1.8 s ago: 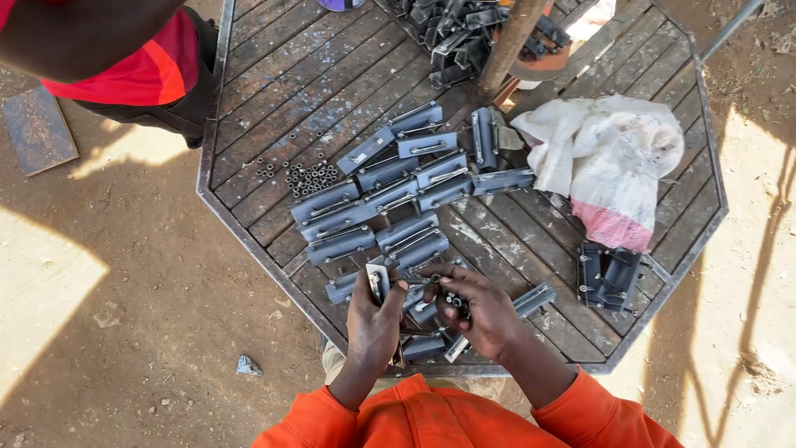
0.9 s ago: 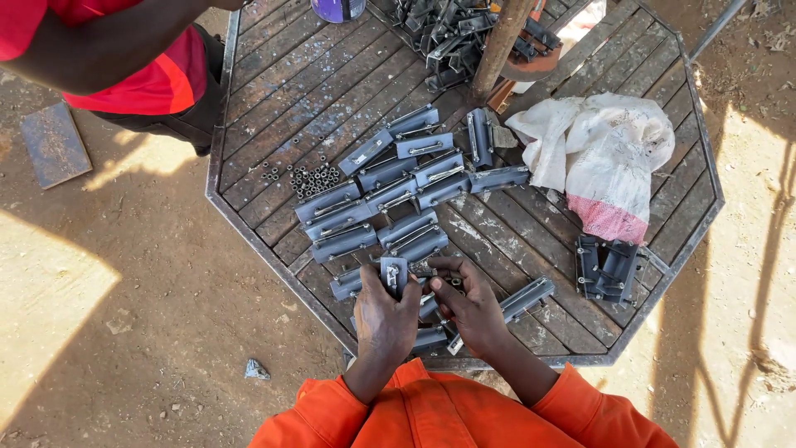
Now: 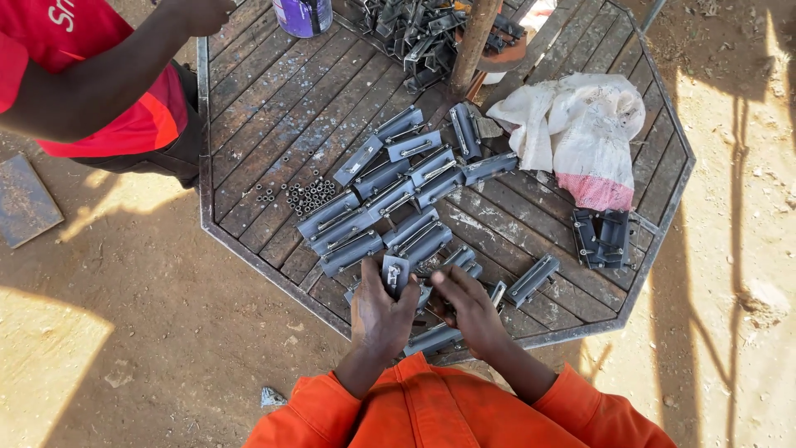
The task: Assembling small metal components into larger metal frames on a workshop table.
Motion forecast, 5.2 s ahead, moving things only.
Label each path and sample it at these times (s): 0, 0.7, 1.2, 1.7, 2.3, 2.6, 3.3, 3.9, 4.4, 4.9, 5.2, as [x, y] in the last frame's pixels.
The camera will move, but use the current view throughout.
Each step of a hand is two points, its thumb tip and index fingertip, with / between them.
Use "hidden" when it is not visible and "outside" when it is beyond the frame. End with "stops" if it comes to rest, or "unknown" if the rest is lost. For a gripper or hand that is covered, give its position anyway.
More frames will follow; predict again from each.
grey metal bracket with U-bolt: [396, 276] [397, 277] [401, 284] [396, 283] [401, 282] [387, 272] [388, 292] [380, 284] [390, 271] [381, 267] [376, 268]
left hand: [409, 280]/[393, 272] [412, 280]/[398, 268] [417, 290]/[402, 280] [412, 287]/[397, 279] [416, 285]/[402, 269] [408, 272]/[394, 264] [424, 301]/[395, 269] [416, 294]/[374, 262] [414, 296]/[373, 225] [409, 288]/[368, 226] [406, 295]/[366, 234]
right hand: [436, 271]/[431, 291] [451, 260]/[435, 309] [436, 295]/[422, 286] [438, 275]/[426, 310] [439, 272]/[432, 304] [435, 275]/[424, 294] [439, 291]/[419, 283] [433, 297]/[414, 289] [424, 282]/[449, 318] [424, 276]/[430, 314] [423, 282]/[419, 323]

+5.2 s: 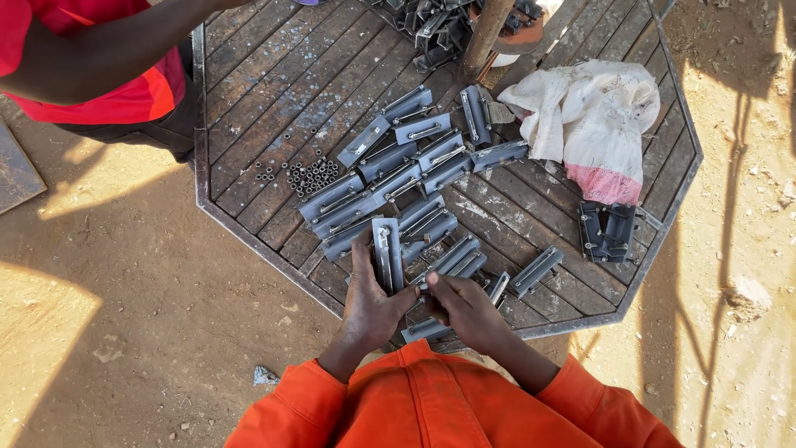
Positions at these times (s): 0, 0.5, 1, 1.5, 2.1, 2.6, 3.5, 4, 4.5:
grey metal bracket with U-bolt: [388, 258] [384, 264] [389, 309] [408, 317] [397, 331] [401, 330] [406, 323] [405, 317] [389, 303]
left hand: [418, 286]/[378, 221] [411, 292]/[380, 234] [386, 267]/[379, 258] [412, 282]/[413, 289] [399, 285]/[408, 287] [411, 294]/[413, 290] [415, 289]/[415, 277] [412, 281]/[418, 276] [378, 273]/[408, 276]
right hand: [434, 273]/[428, 314] [441, 268]/[430, 314] [442, 285]/[425, 265] [432, 274]/[417, 276] [425, 299]/[424, 287] [435, 277]/[427, 325] [431, 281]/[434, 319] [436, 273]/[436, 308] [443, 296]/[431, 284]

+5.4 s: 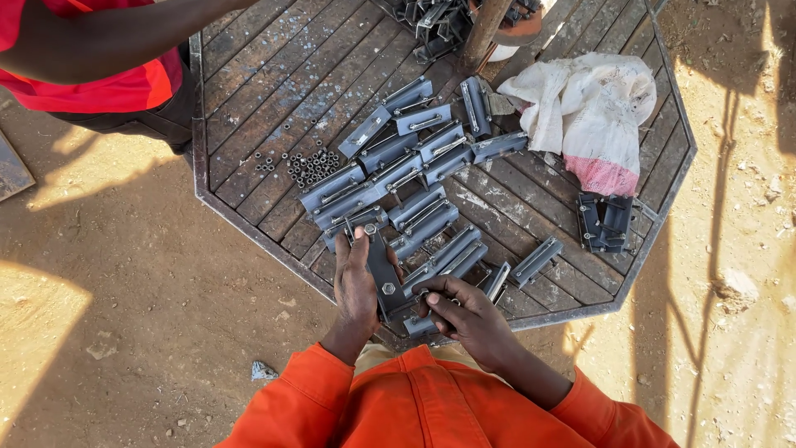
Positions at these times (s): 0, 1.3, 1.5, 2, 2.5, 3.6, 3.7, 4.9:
grey metal bracket with U-bolt: [383, 271] [393, 258] [405, 261] [400, 273] [395, 261] [376, 260] stops
left hand: [353, 232]/[338, 232] [388, 230]/[384, 224] [400, 231]/[394, 216] [389, 239]/[376, 233] [392, 229]/[384, 213] [373, 230]/[372, 234] [373, 229]/[375, 235] [367, 223]/[364, 213]
right hand: [430, 296]/[416, 293] [423, 295]/[432, 318] [425, 289]/[427, 319] [426, 315]/[431, 317] [419, 286]/[433, 337] [409, 312]/[411, 319] [408, 309]/[411, 323] [406, 306]/[405, 310]

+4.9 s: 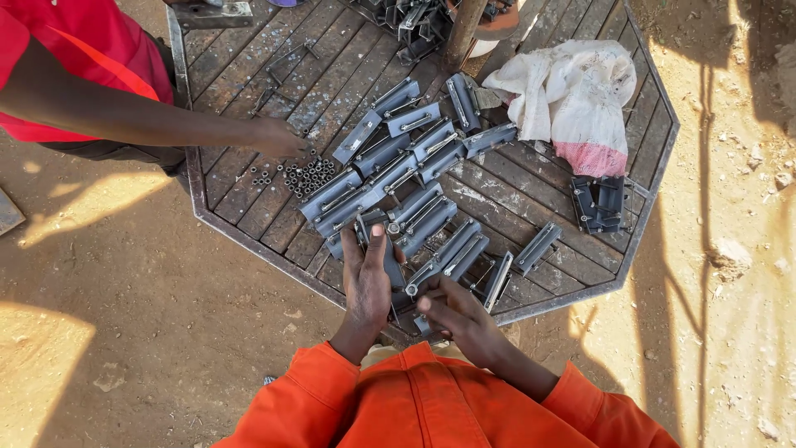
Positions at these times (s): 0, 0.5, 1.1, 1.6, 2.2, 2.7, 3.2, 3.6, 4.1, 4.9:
grey metal bracket with U-bolt: [386, 258] [400, 258] [424, 251] [461, 244] [523, 234] [572, 218] [601, 201] stops
grey metal bracket with U-bolt: [537, 249] [537, 249] [537, 249] [537, 249] [537, 249] [537, 249] [537, 249] [550, 238] [568, 225] [496, 265]
left hand: [375, 224]/[369, 214] [385, 230]/[387, 224] [409, 222]/[382, 215] [445, 217]/[423, 204] [504, 211]/[499, 199] [548, 216]/[527, 217] [569, 265]/[548, 244] [553, 257]/[546, 221] [588, 198]/[573, 201] [494, 231]/[495, 241]
right hand: [420, 301]/[419, 306] [438, 291]/[433, 312] [465, 272]/[457, 309] [495, 278]/[493, 282] [545, 237]/[539, 277] [575, 224]/[569, 238] [602, 209]/[599, 219] [594, 247]/[584, 251] [599, 237]/[584, 235] [542, 239]/[521, 231]

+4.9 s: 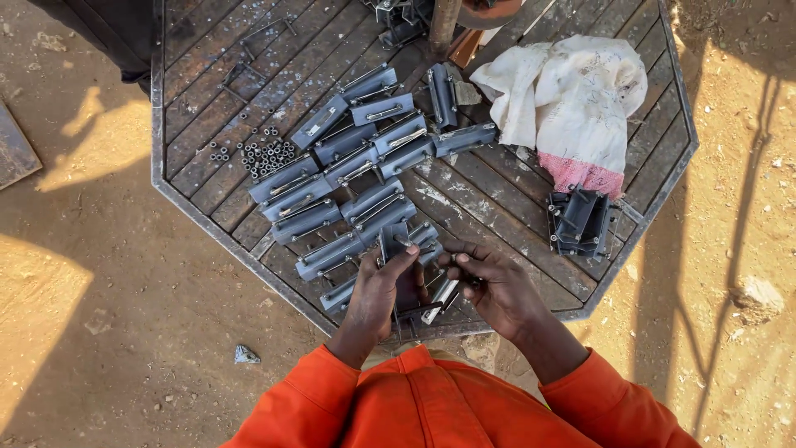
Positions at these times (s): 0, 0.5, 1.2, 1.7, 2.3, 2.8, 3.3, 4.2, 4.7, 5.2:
grey metal bracket with U-bolt: [403, 280] [336, 288] [271, 283] [279, 289] [281, 306] [289, 313] [309, 304] [312, 303] [310, 299] [320, 304]
handful of small steel nuts: hidden hidden [371, 290] [359, 293] [344, 297] [355, 301] hidden hidden hidden hidden
left hand: [403, 243]/[408, 253] [358, 261]/[360, 273] [286, 257]/[289, 272] [300, 268]/[297, 281] [304, 287]/[302, 296] [313, 291]/[312, 301] [328, 289]/[329, 291] [327, 286]/[329, 294] [324, 276]/[335, 273] [344, 280]/[352, 278]
right hand: [460, 259]/[446, 246] [382, 270]/[371, 252] [366, 277]/[363, 258] [336, 282]/[334, 267] [323, 298]/[332, 285] [326, 297]/[332, 289] [348, 276]/[347, 312] [342, 290]/[340, 290] [328, 297]/[341, 285] [367, 262]/[370, 310]

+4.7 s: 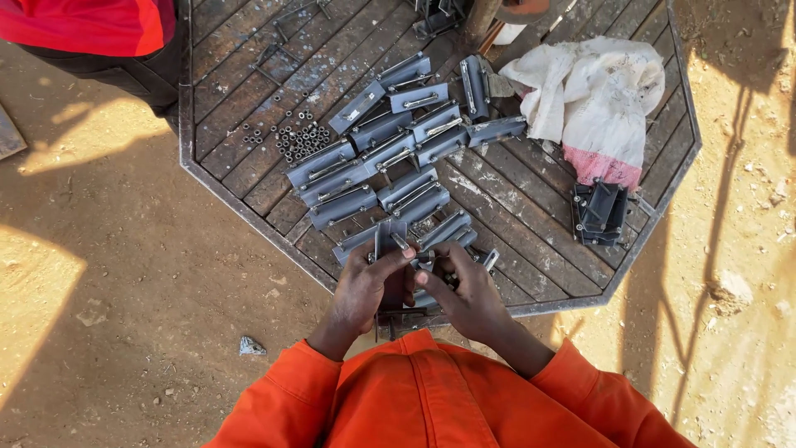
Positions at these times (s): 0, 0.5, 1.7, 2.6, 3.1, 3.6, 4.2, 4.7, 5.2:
grey metal bracket with U-bolt: [393, 274] [405, 278] [397, 274] [394, 270] [378, 269] [381, 263] [377, 254] [377, 257] [379, 250]
left hand: [410, 251]/[415, 250] [433, 254]/[434, 254] [422, 250]/[426, 240] [414, 247]/[422, 233] [389, 242]/[386, 233] [403, 270]/[382, 239] [404, 266]/[377, 236] [403, 269]/[379, 237] [405, 269]/[381, 227]
right hand: [415, 271]/[420, 261] [443, 240]/[448, 286] [438, 233]/[438, 293] [427, 245]/[420, 265] [434, 270]/[421, 256] [435, 268]/[421, 253] [430, 268]/[416, 257] [424, 268]/[414, 274] [416, 259]/[410, 278]

